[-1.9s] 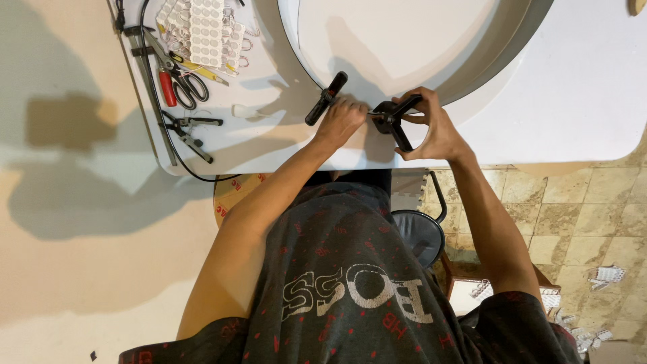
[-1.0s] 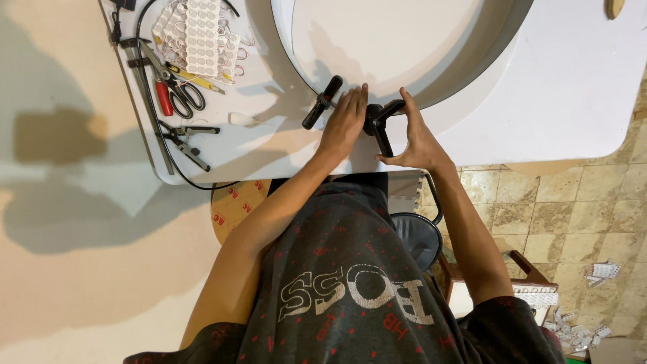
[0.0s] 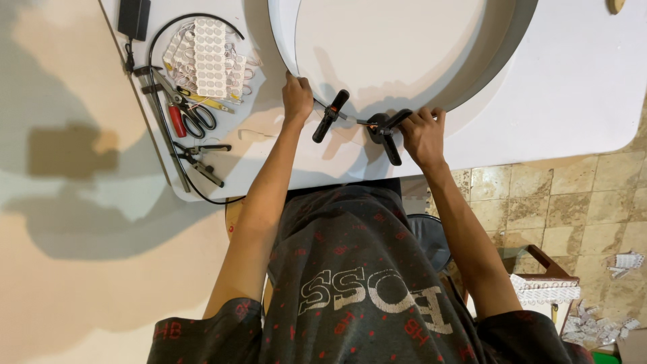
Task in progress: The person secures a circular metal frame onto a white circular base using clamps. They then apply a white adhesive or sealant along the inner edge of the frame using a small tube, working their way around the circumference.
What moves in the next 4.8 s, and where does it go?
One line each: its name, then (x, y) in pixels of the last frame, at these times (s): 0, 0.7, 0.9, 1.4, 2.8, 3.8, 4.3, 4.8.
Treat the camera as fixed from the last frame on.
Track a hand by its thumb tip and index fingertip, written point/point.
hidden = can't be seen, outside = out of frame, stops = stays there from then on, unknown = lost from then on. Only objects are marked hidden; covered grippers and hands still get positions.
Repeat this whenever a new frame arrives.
circular gray metal frame: (402, 20) (408, 27) (408, 22) (408, 28) (409, 26) (415, 23) (435, 0) outside
black spring clamp: (386, 130) (386, 126) (384, 127) (411, 131) (447, 138) (426, 134) stops
black spring clamp: (331, 115) (343, 117) (342, 117) (369, 132) (384, 137) stops
left hand: (299, 78)/(294, 73) (309, 83)/(302, 80) (308, 73)/(293, 67) (319, 99)/(305, 86) (461, 157)/(461, 129) (440, 80)/(433, 93) (469, 125)/(459, 107) (451, 127)/(448, 116)
right hand: (396, 120)/(403, 128) (394, 124)/(398, 128) (401, 131)/(407, 111) (474, 99)/(506, 70) (435, 129)/(427, 135) (434, 127)/(437, 125) stops

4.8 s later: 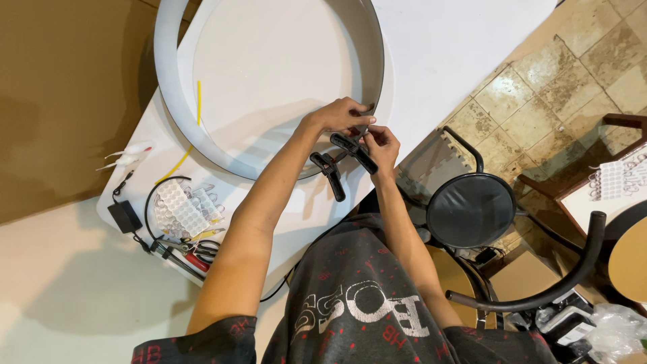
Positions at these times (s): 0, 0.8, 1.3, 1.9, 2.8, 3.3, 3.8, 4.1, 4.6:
circular gray metal frame: (270, 61) (270, 63) (270, 62) (263, 67) (268, 89) (311, 72) (312, 103) (312, 107) (287, 117)
black spring clamp: (353, 151) (353, 151) (353, 151) (353, 151) (379, 171) (408, 154) (418, 155) (419, 152) (402, 164)
black spring clamp: (330, 174) (330, 174) (330, 174) (330, 174) (357, 193) (386, 179) (397, 172) (397, 171) (377, 182)
thin yellow strip: (192, 147) (192, 147) (192, 147) (192, 147) (192, 147) (192, 147) (233, 172) (188, 202) (194, 226)
left hand: (374, 123)/(370, 112) (374, 124)/(369, 113) (376, 121)/(371, 112) (276, 89)/(275, 75) (258, 196)/(235, 192) (224, 167)/(207, 144) (208, 194)/(211, 196) (178, 235)/(190, 246) (236, 193)/(227, 192)
right hand: (363, 133)/(366, 128) (363, 132)/(365, 126) (365, 128)/(366, 123) (389, 96)/(402, 83) (390, 79)/(390, 44) (417, 77)/(418, 49) (412, 84)/(408, 70) (412, 87)/(406, 69) (399, 79)/(400, 62)

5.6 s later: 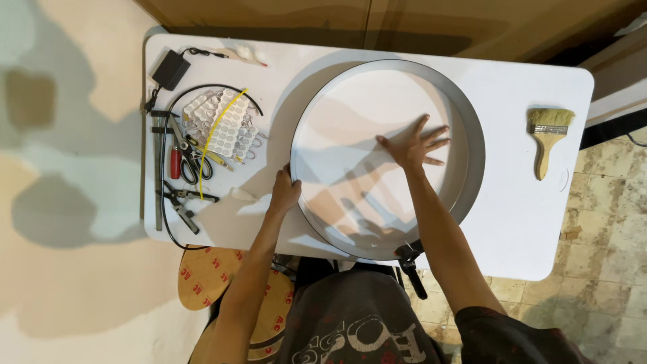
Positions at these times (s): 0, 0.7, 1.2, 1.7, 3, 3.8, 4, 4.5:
circular gray metal frame: (387, 160) (397, 170) (398, 168) (376, 176) (396, 162) (379, 162) stops
black spring clamp: (417, 249) (508, 205) (505, 206) (505, 206) (505, 206) (485, 215) stops
black spring clamp: (410, 272) (504, 236) (494, 229) (494, 229) (494, 229) (475, 237) stops
small white glue tube: (241, 194) (241, 194) (241, 194) (241, 194) (373, 178) (313, 171) (319, 169) (319, 165)
left hand: (298, 181)/(291, 164) (347, 247)/(330, 235) (336, 231)/(318, 209) (284, 247)/(282, 235) (319, 209)/(310, 197) (313, 199)/(304, 190) (311, 199)/(302, 188) (312, 197)/(295, 194)
right hand: (377, 138)/(427, 117) (367, 153)/(368, 110) (312, 211)/(313, 189) (292, 210)/(294, 194) (381, 173)/(374, 173) (295, 180)/(306, 168) (293, 181)/(304, 181) (303, 176)/(309, 180)

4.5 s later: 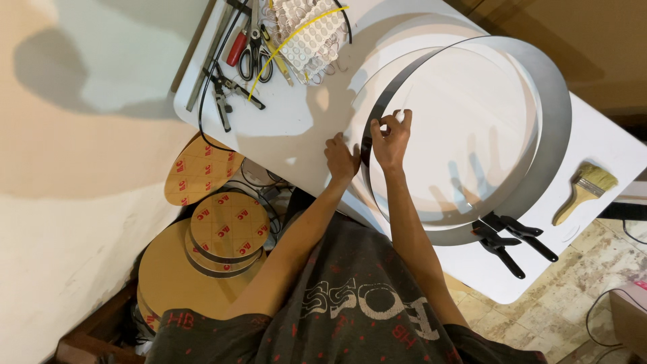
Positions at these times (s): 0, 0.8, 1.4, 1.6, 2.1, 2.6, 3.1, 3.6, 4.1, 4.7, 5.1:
circular gray metal frame: (466, 141) (480, 137) (489, 134) (494, 129) (497, 128) (486, 136) (471, 144) (454, 144) (446, 144) (438, 142) (436, 140)
black spring clamp: (523, 234) (529, 233) (531, 231) (533, 226) (537, 222) (532, 232) (530, 237) (520, 236) (517, 232) (507, 226) (504, 225)
black spring clamp: (497, 248) (501, 245) (503, 245) (504, 241) (507, 237) (502, 245) (503, 246) (492, 247) (491, 246) (478, 239) (475, 239)
small white glue tube: (398, 117) (421, 110) (434, 110) (440, 100) (441, 97) (421, 98) (406, 112) (383, 114) (475, 243) (449, 245) (445, 246)
glossy round acrylic disc: (444, 133) (444, 129) (450, 119) (451, 122) (450, 125) (443, 130) (441, 131) (437, 130) (435, 135) (425, 134) (424, 133)
left hand: (356, 146)/(341, 136) (360, 146)/(342, 119) (398, 83)/(375, 51) (422, 62)/(426, 17) (445, 38)/(457, 9) (377, 90)/(367, 70) (362, 128)/(357, 105) (357, 121)/(352, 107) (361, 140)/(341, 113) (357, 137)/(342, 113) (353, 131)/(342, 111)
right hand: (376, 120)/(380, 128) (394, 117)/(397, 128) (408, 112)/(411, 122) (412, 102)/(415, 112) (415, 97)/(416, 107) (397, 101)/(401, 109) (383, 115)/(384, 127) (358, 109)/(358, 120) (452, 223)/(457, 219) (434, 233)/(452, 230) (431, 227)/(452, 230)

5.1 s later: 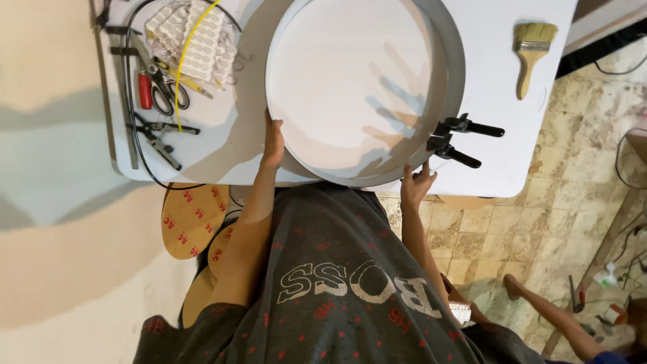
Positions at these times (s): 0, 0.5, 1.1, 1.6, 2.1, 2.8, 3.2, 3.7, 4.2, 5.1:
black spring clamp: (469, 126) (460, 127) (453, 129) (453, 133) (448, 141) (446, 142) (448, 141) stops
black spring clamp: (452, 153) (446, 151) (439, 154) (438, 156) (433, 165) stops
small white glue tube: (429, 173) (346, 123) (295, 121) (299, 123) (290, 123) (284, 100) (279, 97) stops
glossy round acrylic disc: (357, 81) (352, 74) (344, 77) (347, 79) (347, 83) (345, 84) (347, 82) stops
left hand: (282, 113)/(266, 100) (291, 119)/(268, 107) (279, 119)/(262, 103) (276, 104)/(259, 87) (278, 106)/(261, 88) (276, 109)/(261, 88) (278, 108)/(262, 86) (278, 105)/(261, 80) stops
right hand: (407, 163)/(427, 156) (336, 133)/(324, 130) (284, 138)/(278, 118) (287, 139)/(283, 121) (274, 142)/(273, 117) (272, 126)/(269, 91) (266, 125)/(261, 87) (266, 117)/(259, 82) (268, 116)/(264, 82) (265, 117)/(264, 80)

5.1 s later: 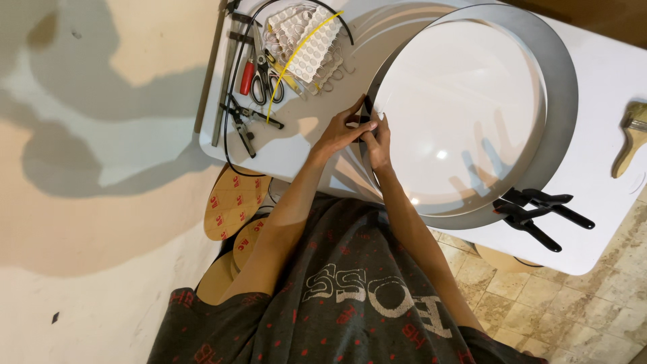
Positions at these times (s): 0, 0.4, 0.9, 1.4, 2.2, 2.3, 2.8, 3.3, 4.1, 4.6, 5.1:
right hand: (360, 133)/(368, 98) (360, 133)/(369, 97) (366, 133)/(361, 112) (362, 129)/(358, 109) (364, 130)/(364, 104) (364, 131)/(362, 105) (363, 130)/(372, 94) stops

